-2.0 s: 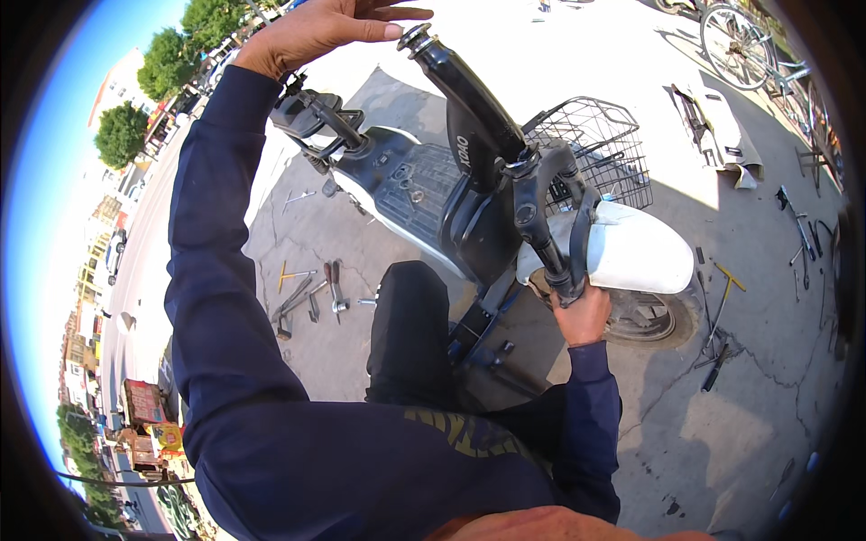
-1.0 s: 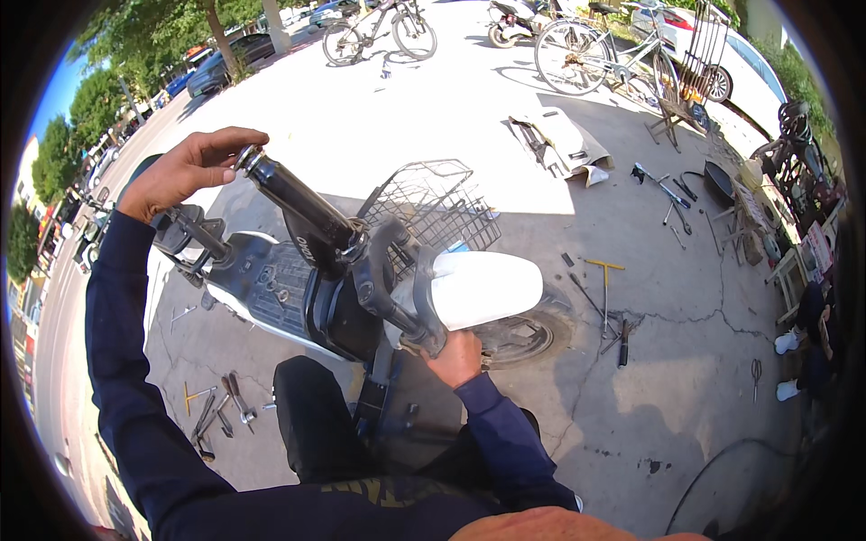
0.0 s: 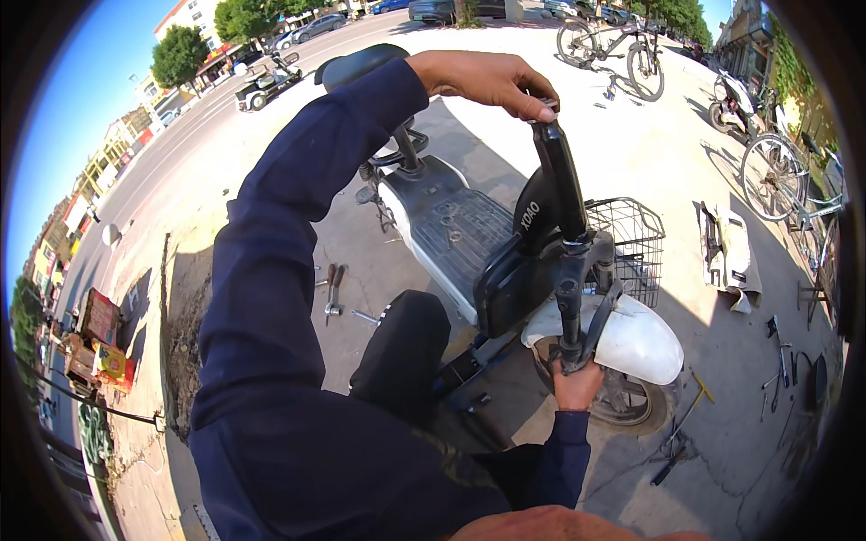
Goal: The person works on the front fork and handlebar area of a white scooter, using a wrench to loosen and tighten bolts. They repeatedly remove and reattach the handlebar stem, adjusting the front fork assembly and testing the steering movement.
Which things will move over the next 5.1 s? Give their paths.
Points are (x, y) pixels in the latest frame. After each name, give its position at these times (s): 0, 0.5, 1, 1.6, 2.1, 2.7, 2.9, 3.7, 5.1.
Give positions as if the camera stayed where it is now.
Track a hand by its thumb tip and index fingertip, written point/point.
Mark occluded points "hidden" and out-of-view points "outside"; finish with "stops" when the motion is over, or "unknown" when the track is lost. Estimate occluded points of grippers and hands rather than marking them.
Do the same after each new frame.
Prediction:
left hand: (557, 122)/(551, 112) (554, 116)/(538, 104) (569, 107)/(555, 94) (562, 81)/(563, 97) (527, 83)/(543, 92) (538, 78)/(540, 83) (516, 78)/(551, 69) (558, 85)/(556, 95) (548, 84)/(570, 72)

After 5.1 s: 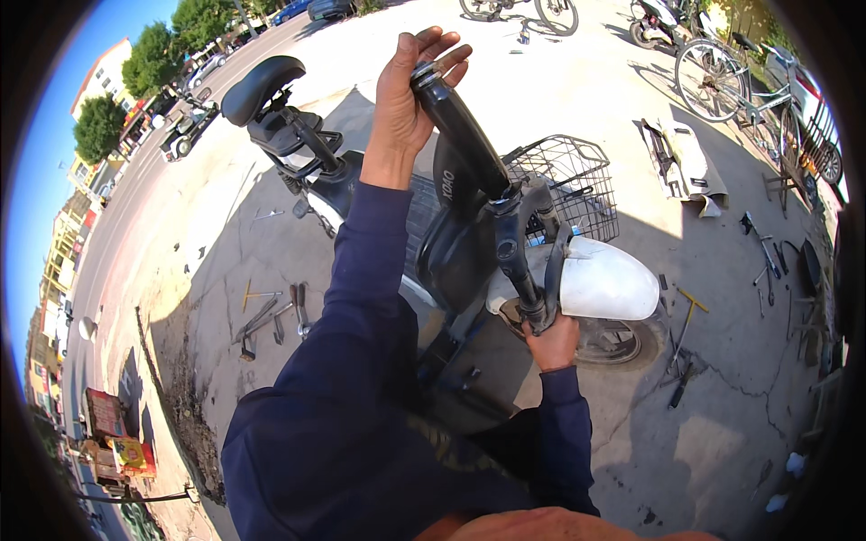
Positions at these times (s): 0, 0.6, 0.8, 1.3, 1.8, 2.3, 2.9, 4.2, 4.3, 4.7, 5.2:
silver threaded headset nut: (424, 72) (437, 77) (419, 73) (434, 72) (429, 73) (424, 75) (437, 80) (419, 83) (418, 79) (426, 84) (436, 88)
left hand: (422, 47)/(448, 27) (435, 40)/(451, 34) (394, 56)/(445, 27) (411, 6)/(461, 24) (447, 22)/(431, 32) (390, 17)/(438, 25) (431, 48)/(446, 51) (421, 62)/(442, 60) (385, 62)/(439, 59) (431, 61)/(445, 68) (446, 58)/(450, 65)

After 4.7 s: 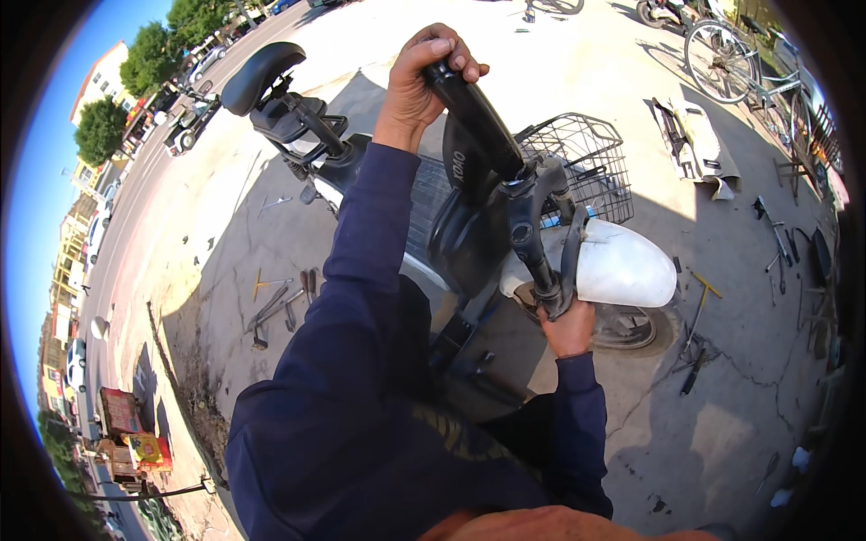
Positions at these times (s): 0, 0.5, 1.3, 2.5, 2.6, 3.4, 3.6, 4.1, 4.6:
front fork assembly with white fender and wheel: (570, 266) (567, 264) (564, 261) (550, 255) (551, 253) (558, 254) (553, 247) (559, 259) (559, 258)
left hand: (437, 38)/(452, 45) (453, 35)/(458, 43) (448, 48)/(454, 56) (436, 39)/(410, 53) (439, 37)/(412, 54) (441, 44)/(425, 49) (447, 47)/(432, 54) (432, 49)/(418, 56) (462, 41)/(404, 74)

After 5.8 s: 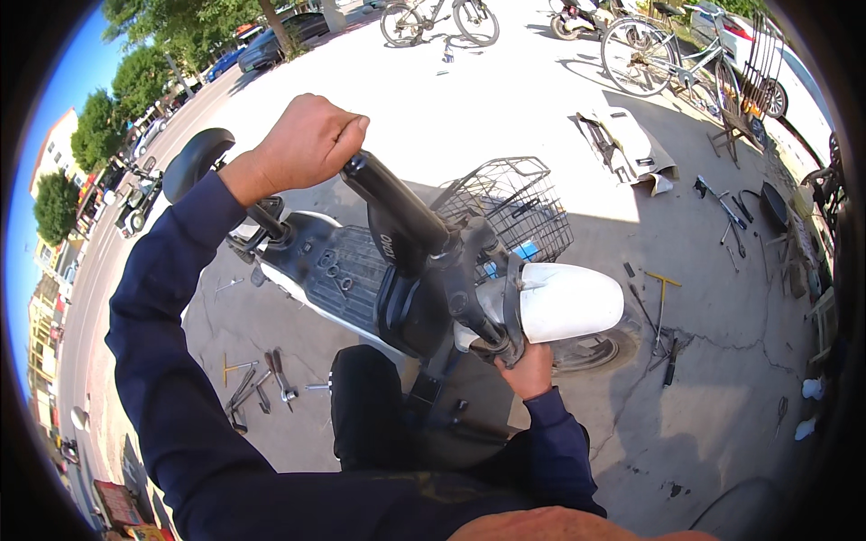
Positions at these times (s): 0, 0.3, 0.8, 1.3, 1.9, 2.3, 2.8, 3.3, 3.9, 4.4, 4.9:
silver threaded headset nut: (350, 161) (347, 159) (339, 166) (341, 163) (343, 158) (344, 155) (354, 160) (352, 159) (351, 158) (348, 149) (345, 139)
left hand: (356, 127)/(343, 138) (357, 122)/(335, 139) (345, 129)/(319, 146) (353, 130)/(343, 138) (369, 132)/(335, 150) (376, 120)/(329, 148) (362, 132)/(353, 128) (369, 126)/(333, 153) (371, 131)/(346, 138) (350, 122)/(326, 126) (356, 104)/(355, 133)

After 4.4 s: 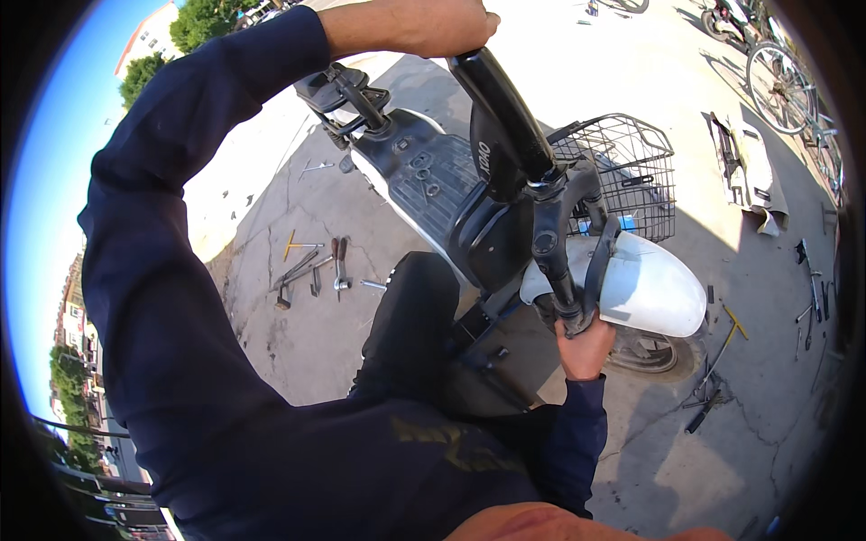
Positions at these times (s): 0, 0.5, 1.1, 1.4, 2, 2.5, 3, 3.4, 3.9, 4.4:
silver threaded headset nut: (468, 47) (467, 36) (483, 45) hidden hidden hidden (470, 35) (459, 35) (446, 36) (434, 37)
front fork assembly with white fender and wheel: (593, 280) (601, 285) (601, 284) (603, 288) (599, 284) (601, 287) (604, 287) (618, 296) (607, 291) (596, 276)
left hand: (476, 25)/(448, 24) (484, 1)/(479, 34) (492, 14)/(492, 25) (473, 26)/(477, 41) (484, 1)/(490, 18) (476, 16)/(487, 35) (449, 36)/(492, 29) (531, 19)/(526, 25) (486, 6)/(495, 23) (408, 13)/(475, 7)
right hand: (559, 321)/(582, 301) (560, 328)/(588, 302) (561, 323)/(585, 300) (565, 327)/(590, 304) (562, 322)/(584, 300) (564, 325)/(587, 303) (563, 329)/(589, 302) (582, 315)/(593, 306) (567, 323)/(587, 304) (560, 319)/(578, 301)

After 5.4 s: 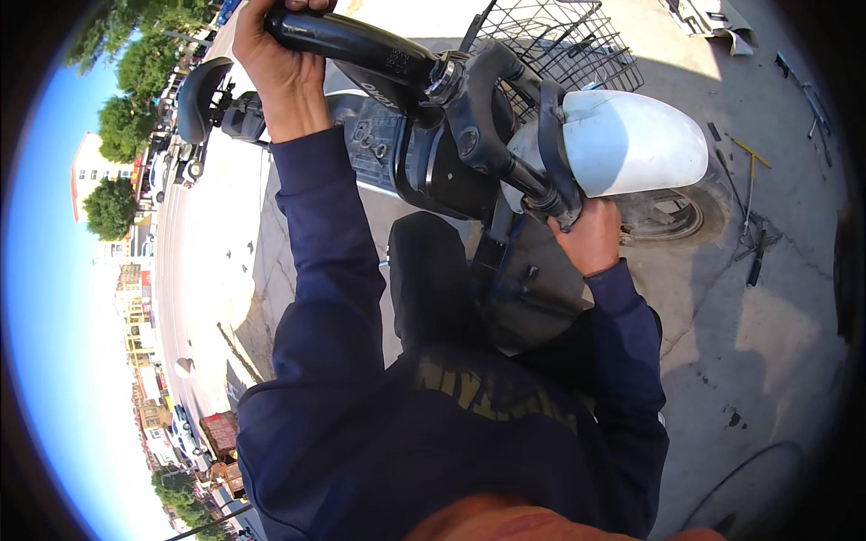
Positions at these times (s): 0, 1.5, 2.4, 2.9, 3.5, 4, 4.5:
silver threaded headset nut: hidden (221, 44) (261, 17) (266, 16) (282, 9) (283, 11) (273, 15)
left hand: outside (204, 49)/(221, 20) (220, 3)/outside (211, 29)/outside outside (243, 1)/outside (215, 46)/outside

